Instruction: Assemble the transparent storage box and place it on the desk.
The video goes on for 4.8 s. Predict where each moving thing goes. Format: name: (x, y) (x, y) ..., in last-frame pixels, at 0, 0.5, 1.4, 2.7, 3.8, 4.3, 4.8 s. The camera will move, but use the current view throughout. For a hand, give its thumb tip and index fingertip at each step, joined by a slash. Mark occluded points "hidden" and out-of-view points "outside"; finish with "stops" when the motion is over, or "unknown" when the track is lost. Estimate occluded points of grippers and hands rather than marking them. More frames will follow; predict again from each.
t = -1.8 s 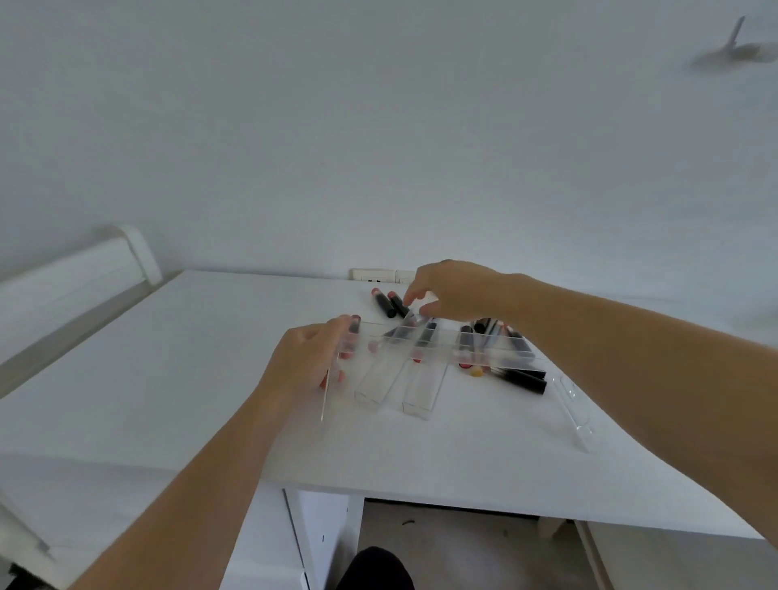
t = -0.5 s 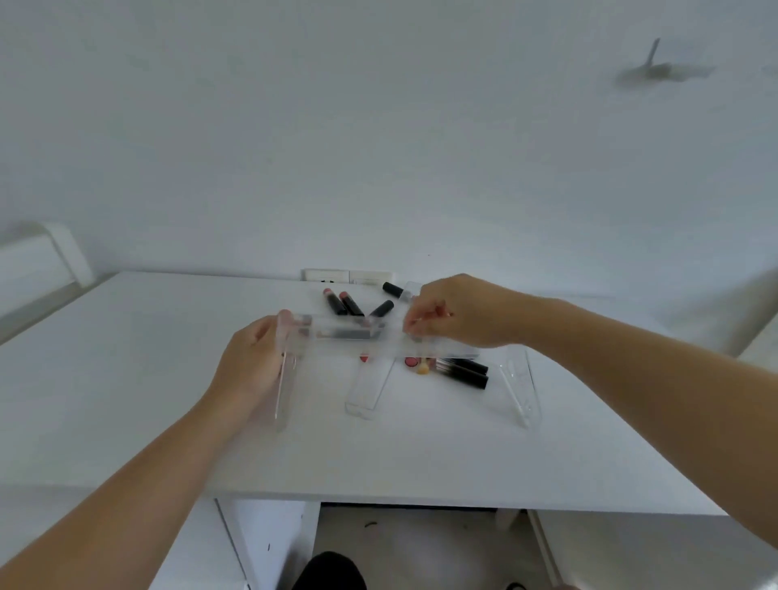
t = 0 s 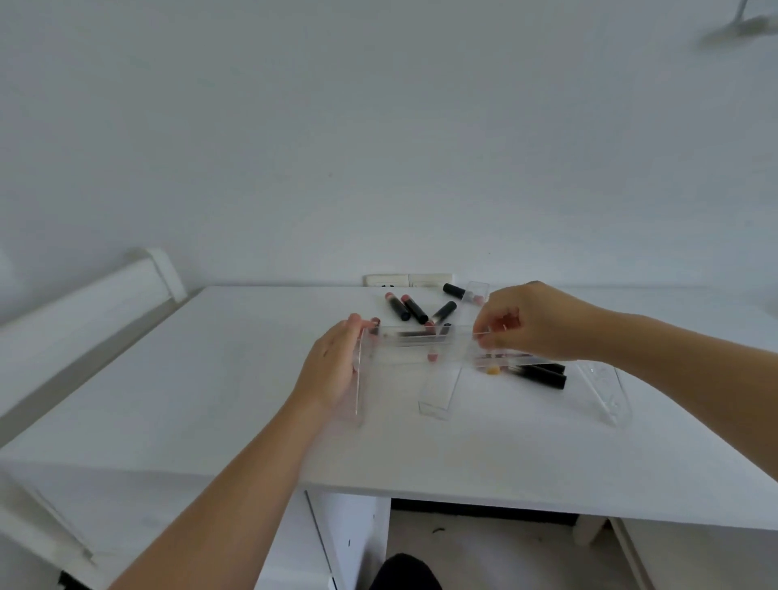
clear plastic shelf tray: (459, 349) (474, 356) (483, 364) (479, 362) (483, 359) (473, 360) (483, 366)
clear plastic shelf tray: (449, 365) (449, 365) (448, 366) (494, 275) (468, 369) (474, 383) (484, 394)
left hand: (356, 312)/(381, 329) (376, 324)/(383, 333) (376, 333)/(383, 325) (381, 330)/(389, 319) (389, 351)/(381, 329) (383, 336)/(383, 321) (391, 339)/(384, 311)
right hand: (478, 344)/(476, 341) (488, 345)/(500, 342) (466, 308)/(449, 309) (535, 255)/(533, 266) (505, 353)/(503, 358) (515, 361)/(515, 369) (517, 354)/(518, 343)

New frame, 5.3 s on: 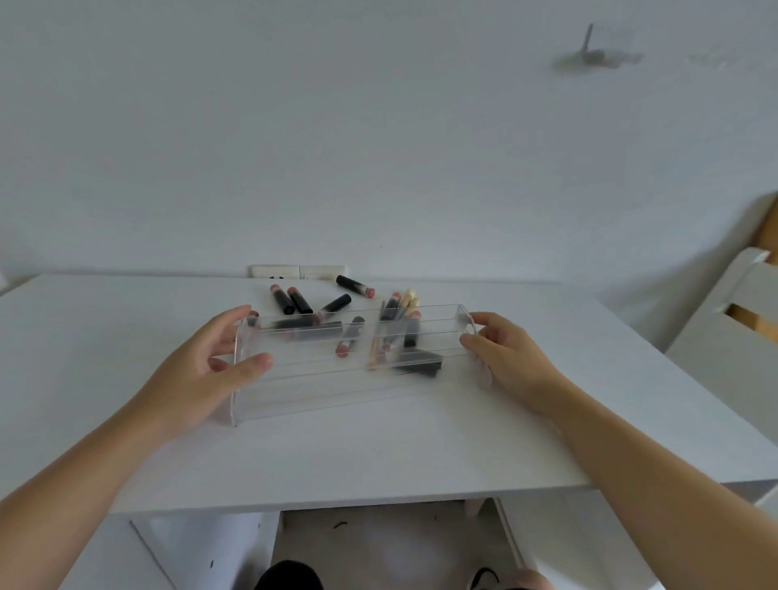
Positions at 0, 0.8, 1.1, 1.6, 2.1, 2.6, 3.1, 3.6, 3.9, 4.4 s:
transparent tiered storage box: (360, 360) (364, 363) (363, 363) (364, 364) (373, 363) stops
clear plastic shelf tray: (360, 362) (364, 368) (363, 368) (364, 367) (373, 366) stops
clear plastic shelf tray: (361, 392) (365, 396) (365, 396) (366, 396) (374, 397) (373, 400) stops
left hand: (271, 355)/(258, 306) (263, 354)/(267, 317) (253, 357)/(268, 317) (251, 360)/(268, 325) (265, 361)/(277, 323) (265, 362)/(274, 326) (267, 361)/(276, 325) (274, 361)/(278, 328) (268, 360)/(277, 324) (273, 352)/(275, 316)
right hand: (463, 331)/(458, 322) (482, 350)/(469, 356) (483, 340)/(472, 346) (483, 344)/(472, 346) (493, 341)/(479, 346) (495, 343)/(482, 344) (491, 344)/(492, 333) (495, 354)/(494, 351) (486, 347)/(491, 353) (481, 342)/(494, 360)

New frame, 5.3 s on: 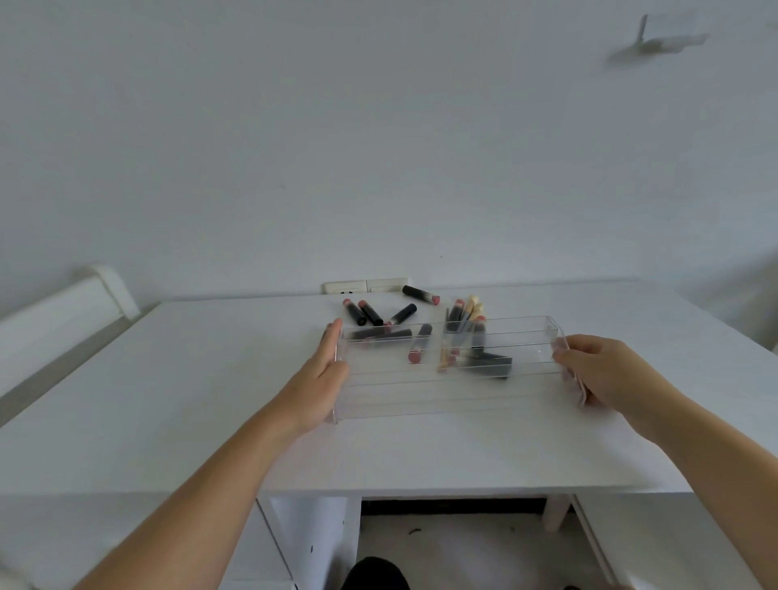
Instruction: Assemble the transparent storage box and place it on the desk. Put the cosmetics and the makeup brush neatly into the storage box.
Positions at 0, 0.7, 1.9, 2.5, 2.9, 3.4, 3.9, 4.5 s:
transparent tiered storage box: (452, 366) (450, 362) (459, 381) stops
clear plastic shelf tray: (452, 371) (450, 367) (459, 387) (457, 385) stops
clear plastic shelf tray: (456, 400) (453, 395) (465, 417) (462, 411) stops
bunch of black and pink lipsticks: (485, 360) (485, 360) (485, 360) (485, 360) (485, 360) (485, 360) (482, 348) (484, 325)
left hand: (341, 360)/(340, 317) (335, 385)/(348, 342) (350, 349)/(350, 363) (349, 317)/(344, 350) (324, 345)/(340, 307) (364, 338)/(363, 317) (382, 340)/(371, 334) (366, 341)/(377, 321)
right hand: (553, 344)/(555, 370) (568, 380)/(552, 377) (551, 319)/(572, 345) (560, 316)/(581, 347) (475, 319)/(466, 309) (475, 340)/(462, 332) (464, 361)/(467, 334) (484, 336)/(468, 318)

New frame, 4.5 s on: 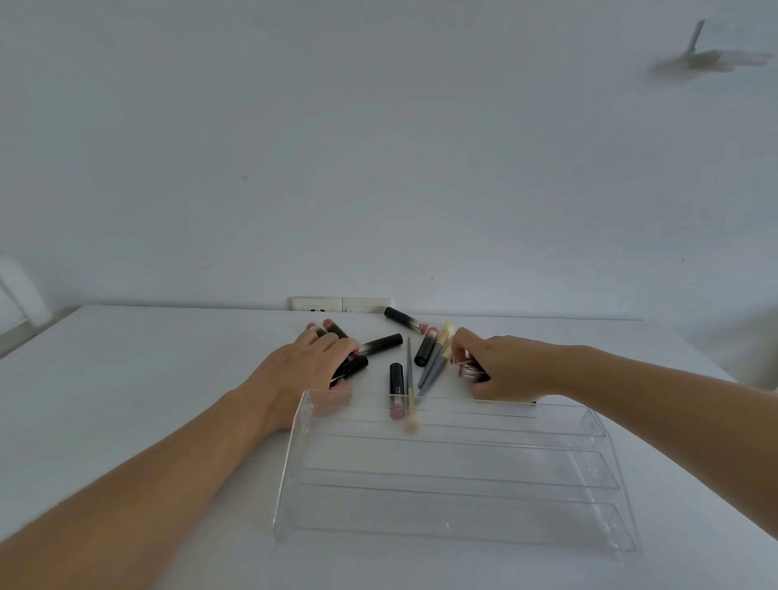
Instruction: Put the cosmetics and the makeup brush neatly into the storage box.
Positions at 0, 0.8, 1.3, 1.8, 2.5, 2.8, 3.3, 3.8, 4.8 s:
bunch of black and pink lipsticks: (340, 371) (351, 315) (410, 403) (407, 417) (397, 410) stops
bunch of black and pink lipsticks: (480, 372) (504, 338) (505, 400) (491, 424) (500, 415) stops
bunch of black and pink lipsticks: (346, 337) (346, 337) (346, 337) (346, 337) (346, 337) (346, 337) (363, 348) (373, 352) (353, 330)
bunch of two makeup brushes and a lipstick: (433, 353) (433, 353) (433, 353) (433, 353) (433, 353) (433, 353) (426, 358) (444, 366) (452, 352)
black and pink lipstick: (396, 389) (396, 389) (396, 389) (396, 389) (396, 389) (396, 389) (396, 389) (387, 399) (435, 491)
thin grey-handled makeup brush: (411, 386) (411, 386) (411, 386) (411, 386) (411, 386) (411, 386) (411, 386) (388, 373) (407, 372)
left hand: (337, 383)/(351, 353) (361, 322)/(381, 286) (423, 407)/(444, 371) (425, 428)/(448, 383) (358, 314)/(369, 313) (352, 349)/(352, 306) (377, 364)/(371, 352) (376, 362)/(368, 359) (350, 338)/(341, 346)
right hand: (480, 385)/(462, 363) (509, 359)/(467, 317) (500, 407)/(465, 381) (460, 450)/(450, 389) (474, 332)/(478, 336) (437, 358)/(417, 307) (421, 371)/(411, 348) (438, 371)/(443, 361) (459, 349)/(434, 340)

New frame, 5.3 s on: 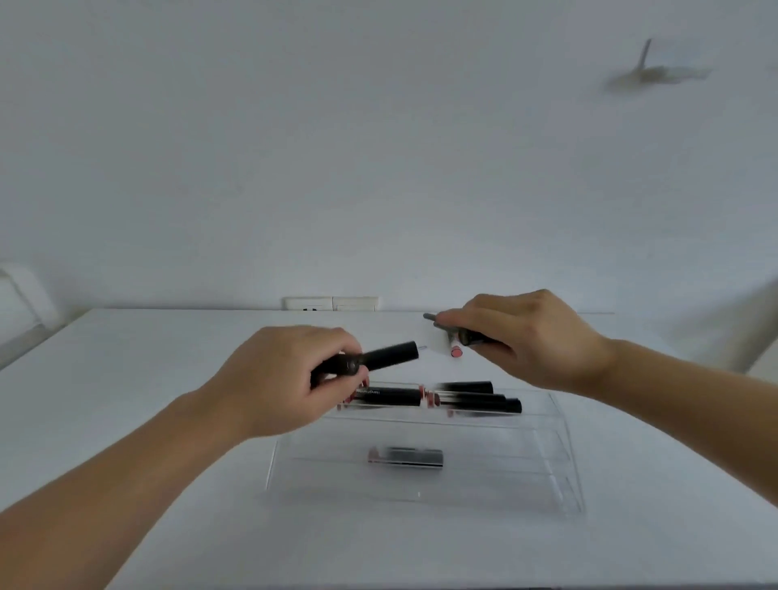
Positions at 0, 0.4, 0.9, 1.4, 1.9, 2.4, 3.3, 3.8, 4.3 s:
transparent tiered storage box: (422, 448) (422, 448) (422, 448) (422, 448) (422, 448) (422, 448) (407, 445) (358, 458) (314, 469)
clear plastic shelf tray: (422, 443) hidden hidden hidden hidden hidden (407, 447) (356, 459) (310, 463)
clear plastic shelf tray: (423, 488) (423, 488) (423, 488) (423, 488) (423, 488) (423, 488) (402, 490) (348, 513) (295, 532)
bunch of black and pink lipsticks: (359, 361) (385, 463) (386, 449) (390, 441) (392, 435) (382, 435) (349, 434) (310, 402) (310, 402)
bunch of two makeup brushes and a lipstick: (464, 332) (466, 443) (458, 459) (451, 462) (455, 448) (469, 445) (478, 446) (437, 404) (437, 404)
left hand: (357, 371)/(352, 372) (381, 446)/(376, 437) (382, 432)/(380, 414) (413, 439)/(362, 419) (408, 429)/(363, 412) (400, 439)/(356, 401) (367, 460)/(348, 369) (300, 478)/(297, 364) (251, 476)/(263, 372)
right hand: (469, 328)/(443, 311) (473, 420)/(439, 408) (465, 421)/(436, 427) (449, 443)/(435, 429) (444, 442)/(470, 423) (453, 438)/(498, 426) (500, 394)/(520, 406) (435, 399)/(431, 395) (409, 455)/(405, 429)

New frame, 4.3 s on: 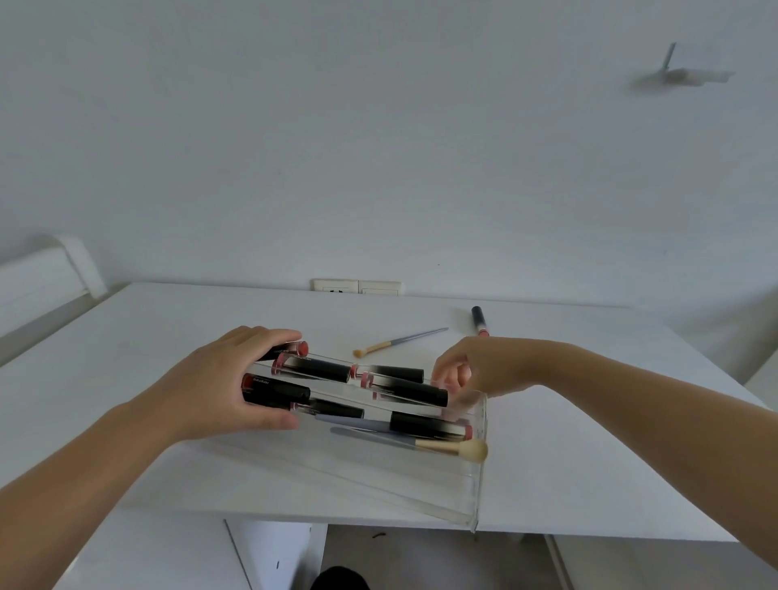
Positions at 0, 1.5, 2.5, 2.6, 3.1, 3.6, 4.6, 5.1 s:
transparent tiered storage box: (350, 426) (393, 393) (406, 374) (407, 372) (430, 368) (435, 369) (448, 377) (443, 377)
clear plastic shelf tray: (350, 416) (392, 383) (406, 369) (408, 369) (421, 363) (429, 364) (449, 372) (444, 371)
clear plastic shelf tray: (334, 478) (390, 427) (407, 406) (408, 404) (433, 403) (435, 405) (451, 411) (446, 409)
bunch of black and pink lipsticks: (304, 362) (304, 362) (304, 362) (304, 362) (304, 362) (304, 362) (304, 362) (404, 331)
black and pink lipstick: hidden (414, 324) (498, 324) (513, 313) (445, 387) (441, 398) (460, 408) (460, 408)
thin grey-handled makeup brush: (399, 341) hidden (524, 346) (523, 320) (424, 384) (426, 399) (446, 403) (446, 403)
left hand: (299, 423)/(309, 334) (324, 385)/(316, 312) (347, 378)/(331, 319) (347, 377)/(331, 319) (380, 362)/(361, 316) (375, 350)/(362, 321) (382, 353)/(372, 317) (389, 321)/(414, 309)
right hand: (439, 415)/(433, 395) (416, 337)/(429, 330) (513, 341)/(518, 338) (523, 328)/(533, 322) (443, 385)/(440, 381) (421, 395)/(447, 381) (463, 327)/(459, 309) (415, 332)/(408, 328)

